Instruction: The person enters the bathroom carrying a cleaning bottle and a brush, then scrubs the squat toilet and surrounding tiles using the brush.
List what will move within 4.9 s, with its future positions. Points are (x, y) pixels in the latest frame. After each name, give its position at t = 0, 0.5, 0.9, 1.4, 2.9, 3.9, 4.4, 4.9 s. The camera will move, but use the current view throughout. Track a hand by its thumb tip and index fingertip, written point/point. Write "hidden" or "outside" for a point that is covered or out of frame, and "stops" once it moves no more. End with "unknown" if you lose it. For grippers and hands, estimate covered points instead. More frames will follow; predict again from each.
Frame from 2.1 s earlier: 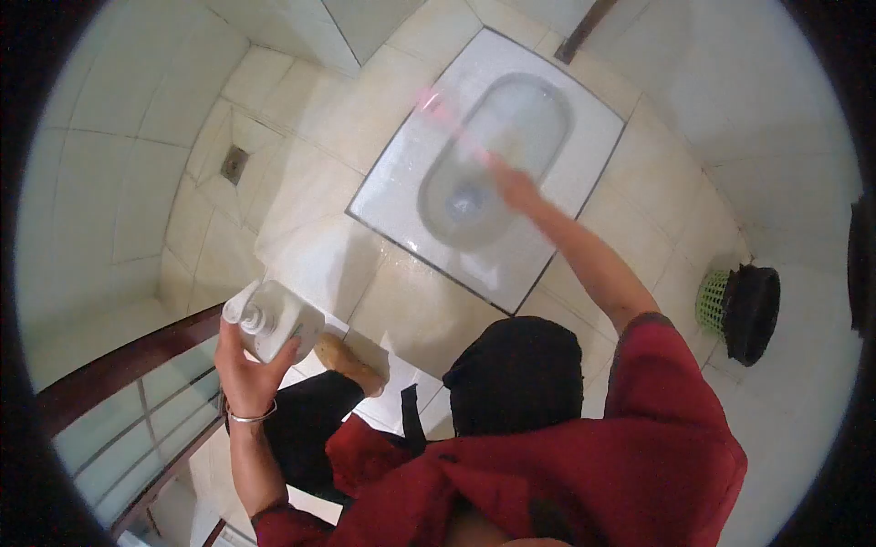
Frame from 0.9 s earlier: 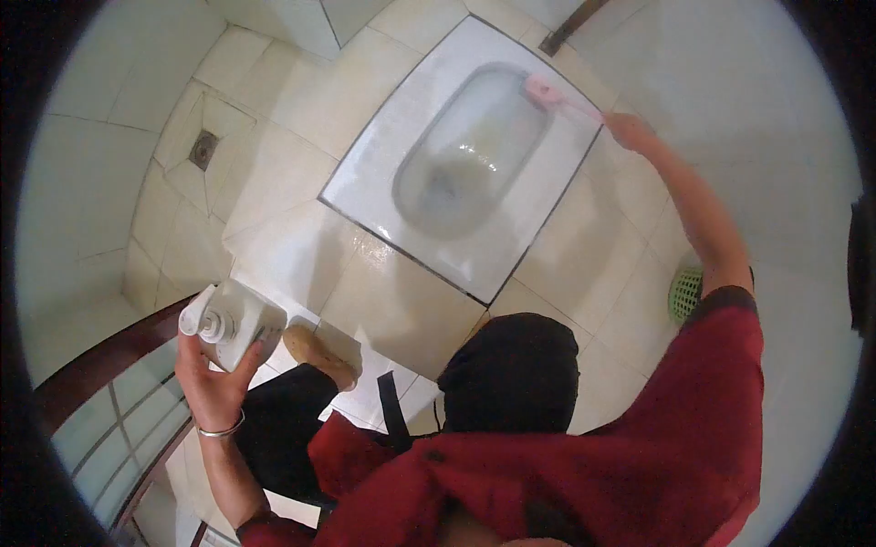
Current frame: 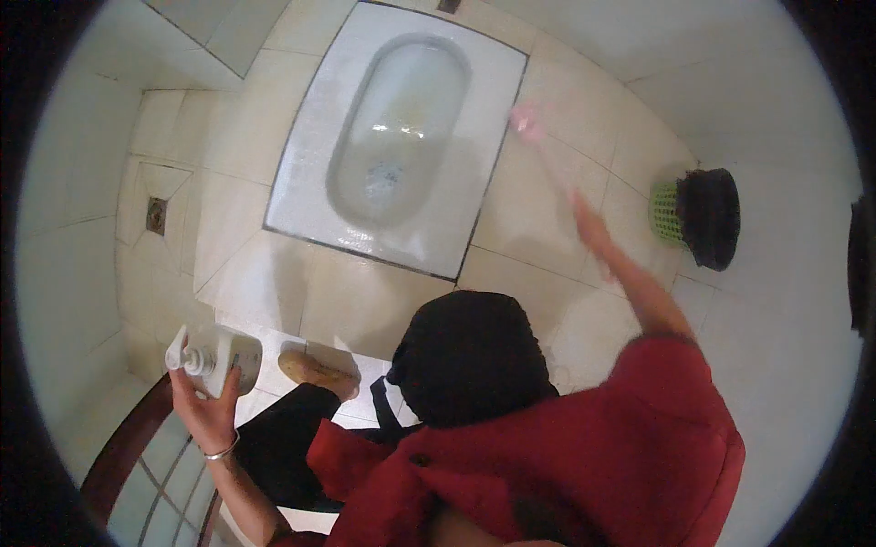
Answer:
white pump bottle of cleaner: (222, 361) (308, 306) (357, 299) (394, 281) (255, 315) (245, 381) (266, 402) (296, 352)
pink long-handled toilet brush: (557, 174) (628, 211) (651, 192) (603, 191) (570, 48) (595, 23) (619, 24) (575, 23)
left hand: (229, 372)/(182, 336) (316, 324)/(269, 271) (360, 323)/(324, 264) (398, 307)/(372, 258) (273, 340)/(232, 283) (272, 407)/(210, 344) (302, 425)/(236, 367) (317, 386)/(269, 320)
right hand: (574, 204)/(578, 191) (626, 236)/(624, 227) (648, 217)/(649, 212) (617, 227)/(614, 212) (585, 72)/(583, 60) (615, 45)/(612, 34) (640, 51)/(639, 43) (599, 42)/(596, 41)

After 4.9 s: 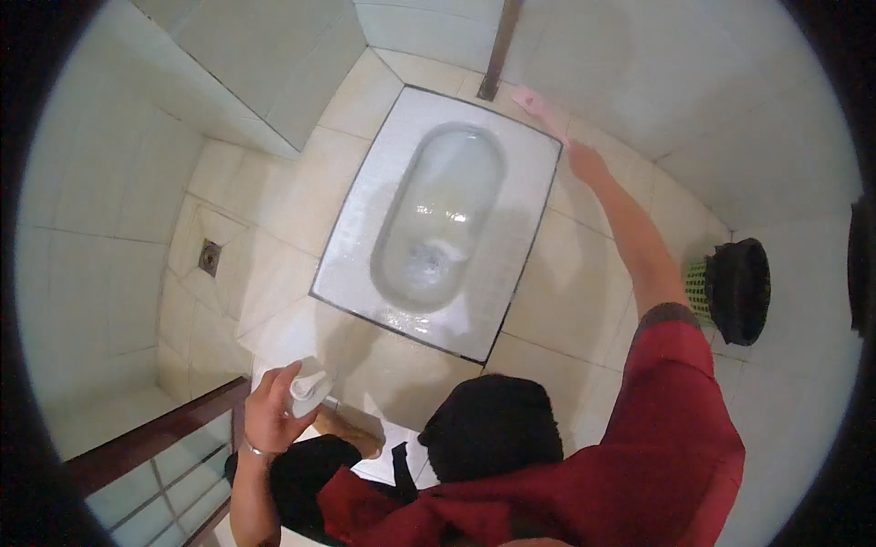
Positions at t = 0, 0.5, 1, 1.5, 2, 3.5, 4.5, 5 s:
white pump bottle of cleaner: (307, 388) (257, 392) (245, 412) (256, 386) (245, 361) hidden hidden hidden
pink long-handled toilet brush: (557, 131) (427, 247) (393, 298) (498, 166) (509, 124) hidden hidden hidden
left hand: (316, 410)/(294, 368) (263, 405)/(247, 369) (249, 421)/(237, 392) (261, 403)/(248, 367) (250, 381)/(234, 341) unknown
right hand: (578, 148)/(578, 146) (452, 254)/(453, 243) (406, 303)/(402, 298) (510, 182)/(503, 164) (525, 140)/(519, 125) unknown

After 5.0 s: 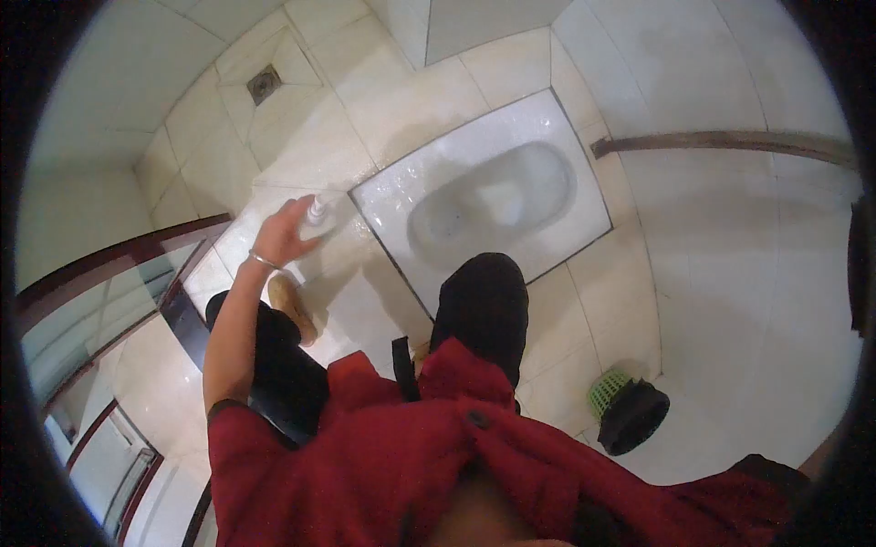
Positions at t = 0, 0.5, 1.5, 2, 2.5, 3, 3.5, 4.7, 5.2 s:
white pump bottle of cleaner: hidden (236, 332) (278, 384) (311, 411) (334, 413) (353, 428) (375, 426) (323, 383) (331, 394)
pink long-handled toilet brush: hidden hidden (386, 332) (465, 342) (485, 321) (490, 331) (545, 339) (422, 336) (432, 313)

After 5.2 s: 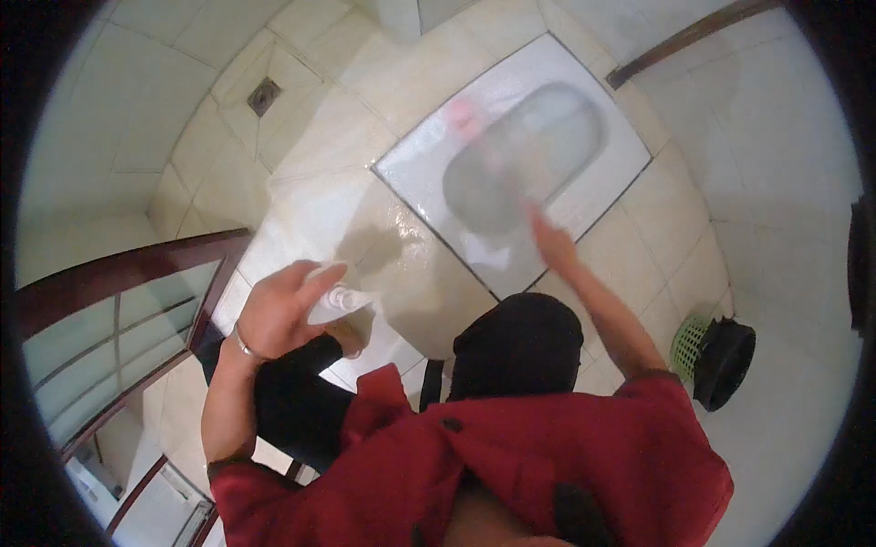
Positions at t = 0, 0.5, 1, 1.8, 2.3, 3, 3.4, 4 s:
white pump bottle of cleaner: (330, 297) (363, 301) (286, 296) (399, 261) (440, 296) (413, 316) (447, 281) (478, 291)
pink long-handled toilet brush: (509, 172) (590, 132) (460, 124) (604, 245) (604, 263) (542, 245) (624, 263) (604, 279)
left hand: (323, 319)/(338, 267) (350, 325)/(368, 267) (286, 319)/(293, 269) (388, 276)/(406, 236) (426, 314)/(448, 275) (403, 334)/(424, 291) (435, 299)/(461, 259) (466, 308)/(490, 268)
right hand: (532, 225)/(531, 207) (596, 167)/(593, 158) (480, 158)/(483, 144) (608, 286)/(614, 276) (613, 305)/(617, 294) (554, 263)/(549, 261) (634, 302)/(638, 292) (627, 314)/(628, 297)

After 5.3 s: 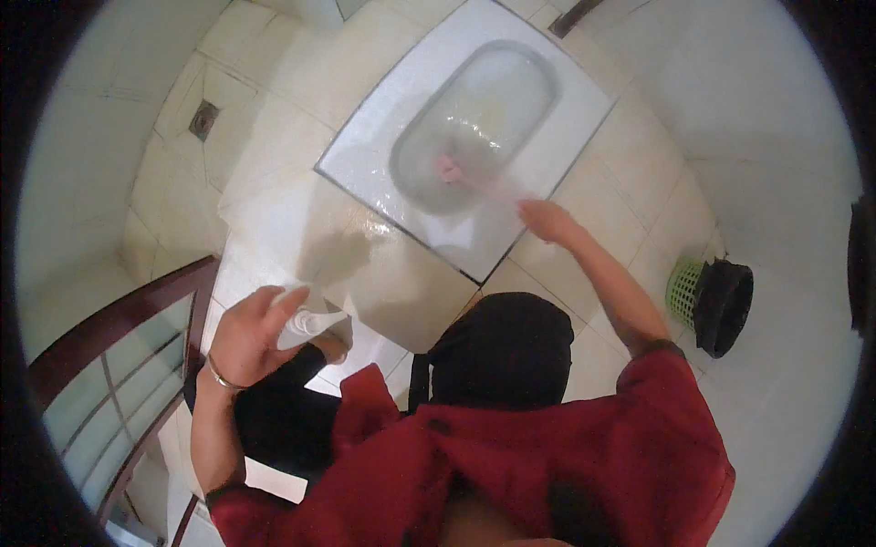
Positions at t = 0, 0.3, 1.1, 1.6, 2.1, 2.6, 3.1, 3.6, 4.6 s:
white pump bottle of cleaner: (300, 320) (285, 337) (226, 322) (243, 330) (248, 289) (253, 286) (364, 272) (434, 267) (426, 262)
pink long-handled toilet brush: (493, 193) (543, 178) (426, 102) (449, 224) (410, 209) (476, 254) (542, 253) (628, 269) (654, 193)
left hand: (294, 342)/(302, 287) (280, 367)/(288, 313) (228, 344)/(226, 302) (238, 356)/(243, 311) (244, 311)/(250, 267) (248, 313)/(253, 265) (351, 293)/(368, 247) (420, 291)/(442, 243) (412, 285)/(434, 238)
right hand: (517, 210)/(523, 216) (557, 219)/(551, 215) (438, 145)/(442, 130) (483, 261)/(487, 242) (447, 245)/(446, 230) (531, 311)/(525, 288) (573, 294)/(573, 285) (628, 303)/(631, 294) (649, 217)/(648, 218)

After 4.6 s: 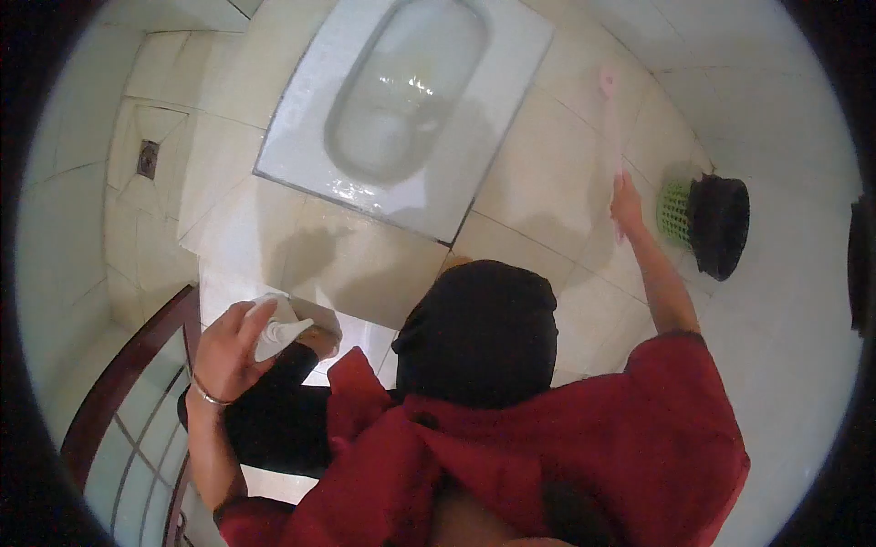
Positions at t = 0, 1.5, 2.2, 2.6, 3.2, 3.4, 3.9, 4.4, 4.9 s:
white pump bottle of cleaner: (274, 328) (202, 421) (213, 425) (207, 406) (215, 426) (231, 423) (230, 389) (236, 400) (199, 423)
pink long-handled toilet brush: (616, 144) (390, 117) (400, 192) (334, 217) (381, 228) (405, 203) (396, 106) (417, 74) (416, 66)
left hand: (270, 354)/(269, 303) (212, 444)/(196, 406) (220, 448)/(205, 410) (214, 431)/(199, 390) (219, 448)/(206, 410) (235, 447)/(224, 406) (233, 413)/(226, 370) (242, 426)/(229, 377) (206, 447)/(192, 410)
right hand: (612, 177)/(612, 177) (409, 157)/(414, 145) (452, 224)/(444, 204) (365, 256)/(369, 240) (418, 251)/(409, 228) (440, 220)/(438, 218) (415, 144)/(414, 133) (432, 125)/(426, 123) (447, 89)/(450, 79)

